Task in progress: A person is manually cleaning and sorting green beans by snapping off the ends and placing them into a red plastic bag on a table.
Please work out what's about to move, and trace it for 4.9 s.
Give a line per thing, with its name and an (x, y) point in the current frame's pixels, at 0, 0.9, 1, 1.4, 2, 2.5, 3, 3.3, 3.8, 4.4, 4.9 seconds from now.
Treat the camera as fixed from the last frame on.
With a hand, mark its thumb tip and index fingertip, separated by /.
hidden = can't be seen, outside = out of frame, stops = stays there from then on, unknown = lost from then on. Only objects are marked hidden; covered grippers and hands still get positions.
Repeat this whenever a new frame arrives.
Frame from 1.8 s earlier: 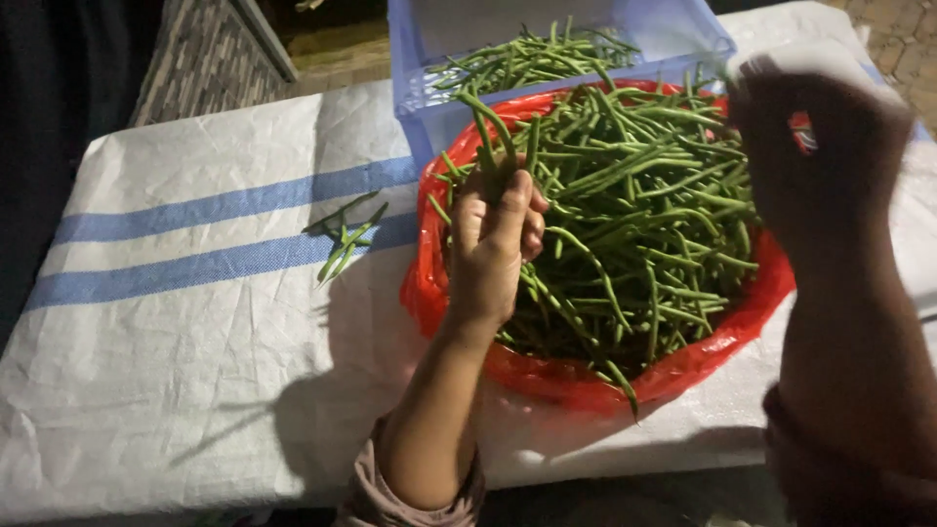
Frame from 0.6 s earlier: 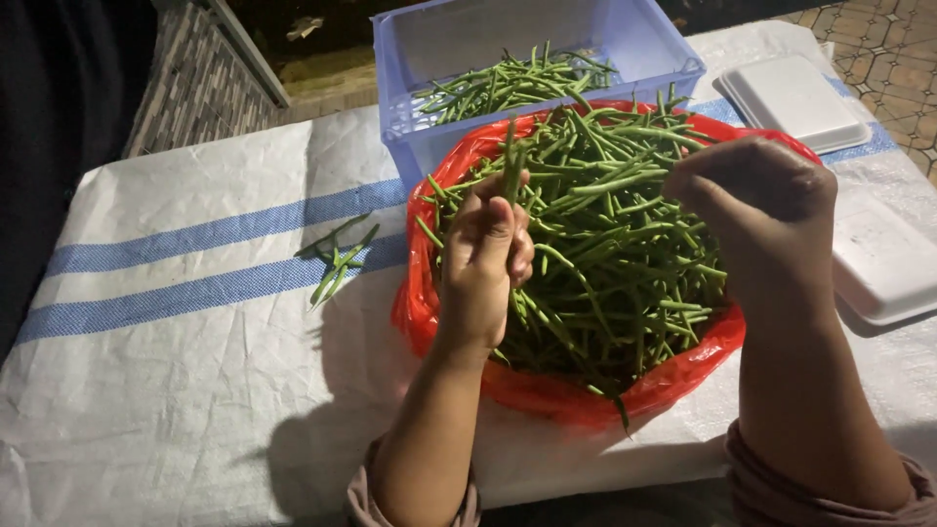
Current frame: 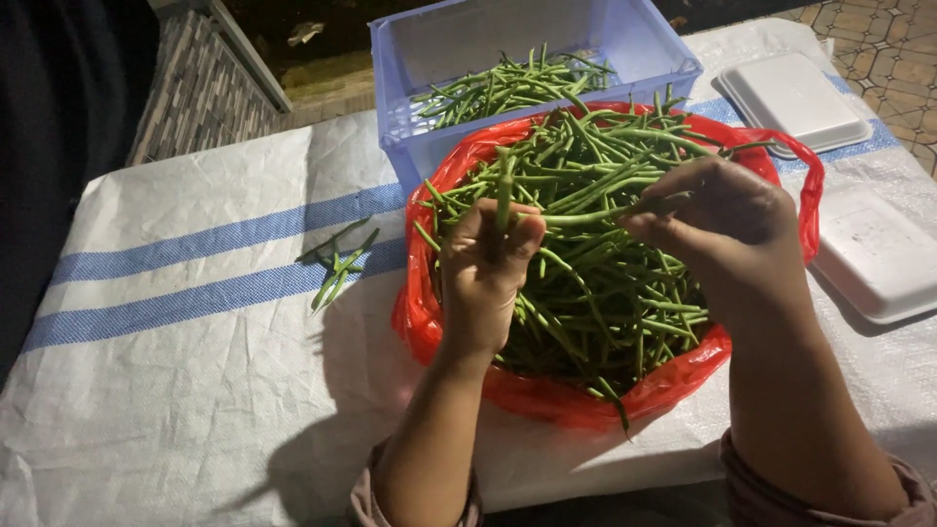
small bunch of green beans: (505, 198) (481, 216) (499, 206) (516, 205) (501, 209) (491, 198) (384, 209) (379, 211) hidden hidden hidden
green bean: hidden hidden hidden (579, 191) (592, 179) (602, 181) hidden hidden hidden hidden hidden
left hand: (536, 226)/(532, 228) (460, 211)/(507, 213) (493, 223)/(528, 212) (518, 217)/(543, 209) (523, 225)/(533, 247) (490, 209)/(513, 223) (357, 215)/(424, 233) (361, 208)/(421, 223) (517, 212)/(519, 220) (571, 244)/(572, 226) (431, 208)/(456, 205)
right hand: (631, 225)/(652, 200) (590, 100)/(586, 61) (559, 164)/(540, 141) (624, 155)/(618, 159) (669, 163)/(661, 164) (694, 132)/(688, 129) (547, 220)/(536, 233) (500, 296)/(512, 297) (621, 197)/(613, 194) (629, 191)/(611, 188) (599, 52)/(610, 62)

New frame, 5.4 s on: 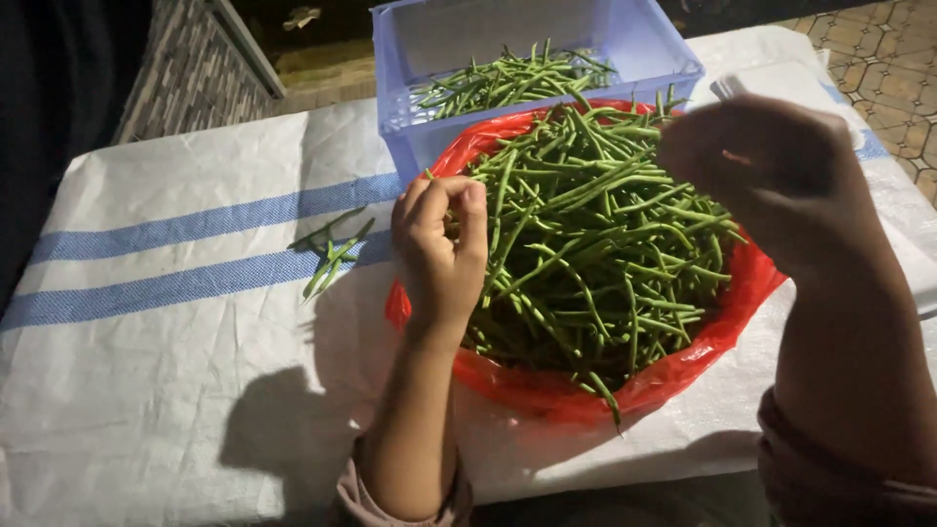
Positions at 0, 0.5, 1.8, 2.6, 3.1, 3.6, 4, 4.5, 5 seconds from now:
handful of green beans: hidden hidden hidden (490, 194) (453, 218) (512, 207) (566, 223) (560, 219) (504, 212)
green bean: hidden hidden hidden hidden hidden hidden hidden (616, 182) (627, 153)
left hand: (472, 189)/(479, 199) (577, 240)/(560, 232) (581, 281)/(582, 233) (506, 209)/(523, 211) (426, 190)/(445, 167) (536, 208)/(539, 197) (583, 238)/(584, 224) (587, 231)/(591, 216) (526, 206)/(535, 204)
right hand: (679, 166)/(676, 140) (721, 294)/(714, 273) (702, 334)/(692, 315) (697, 334)/(689, 314) (701, 335)/(688, 313) (728, 271)/(725, 266) (635, 189)/(665, 100) (663, 208)/(645, 168) (712, 116)/(695, 110)

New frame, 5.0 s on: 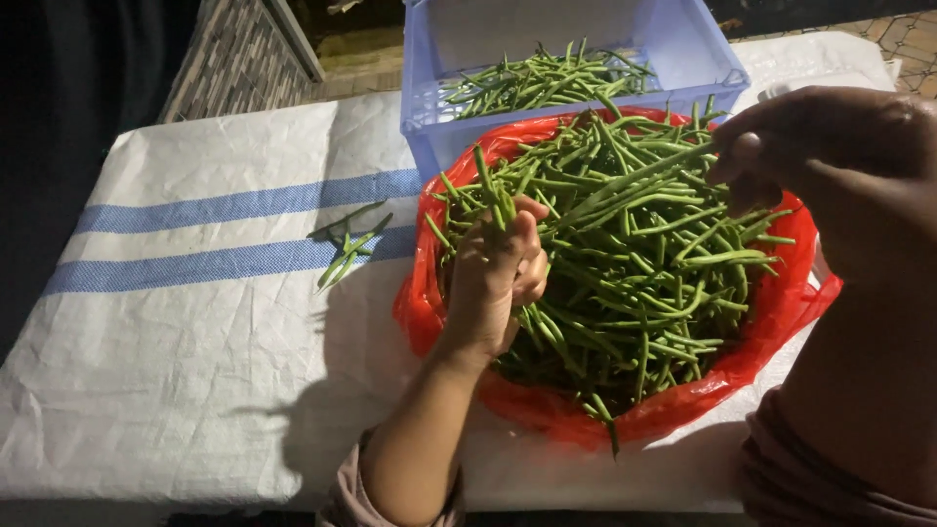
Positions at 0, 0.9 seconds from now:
handful of green beans: (507, 227) (515, 248)
left hand: (528, 224)/(541, 219) (511, 224)/(537, 188)
right hand: (736, 142)/(719, 134) (677, 79)/(693, 28)

